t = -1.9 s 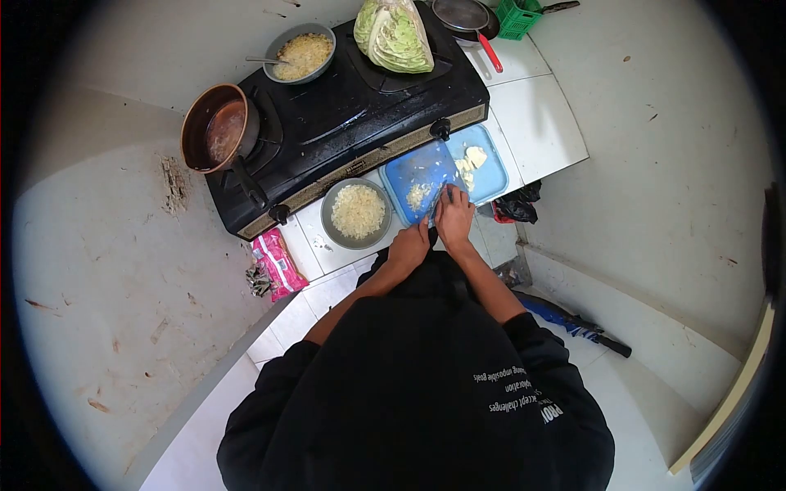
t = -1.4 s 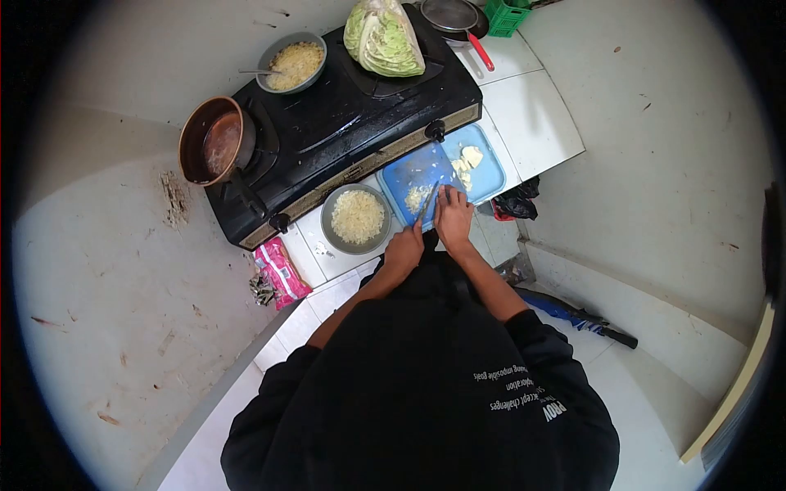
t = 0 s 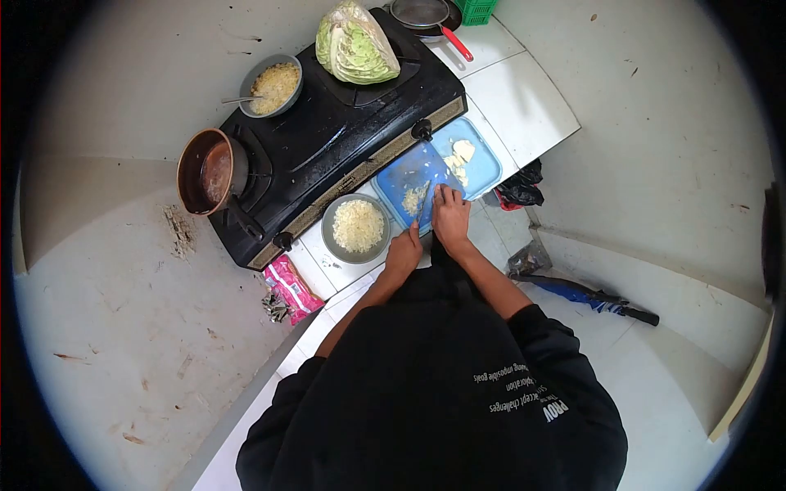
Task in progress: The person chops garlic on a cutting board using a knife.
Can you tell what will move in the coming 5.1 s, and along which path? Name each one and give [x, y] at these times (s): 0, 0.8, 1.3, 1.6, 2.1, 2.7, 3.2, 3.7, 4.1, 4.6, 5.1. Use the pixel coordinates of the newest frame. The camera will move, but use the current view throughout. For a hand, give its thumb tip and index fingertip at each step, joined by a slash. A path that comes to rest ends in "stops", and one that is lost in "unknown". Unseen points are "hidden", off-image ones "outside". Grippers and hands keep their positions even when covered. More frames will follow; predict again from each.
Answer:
right hand: [436, 202]/[439, 187] [438, 205]/[441, 189] [437, 207]/[440, 190] [438, 207]/[441, 189] [438, 207]/[441, 190] [437, 206]/[440, 190] [436, 206]/[440, 190] [438, 205]/[440, 190] [440, 205]/[441, 191] [465, 185]/[466, 173] [448, 162]/[449, 158]

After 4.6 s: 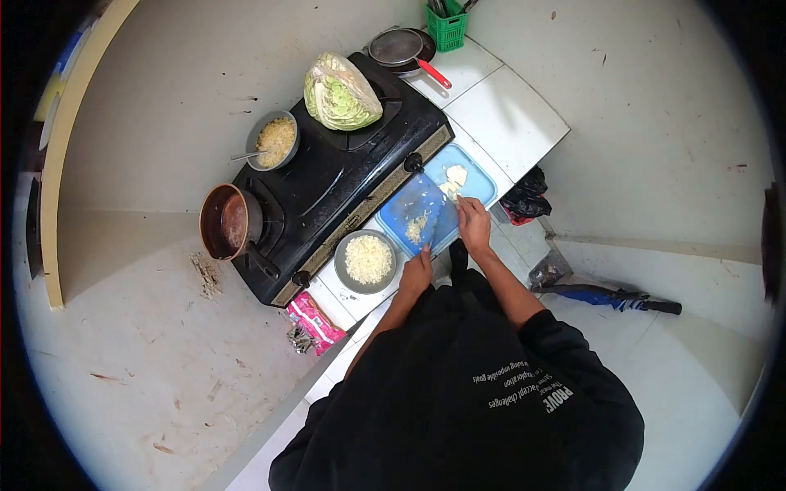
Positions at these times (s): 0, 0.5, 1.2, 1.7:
garlic slice: [452, 196] [442, 187] [434, 200] [434, 213]
right hand: [460, 208]/[460, 197] [442, 188]/[443, 184] [444, 201]/[441, 197] [440, 216]/[437, 211]

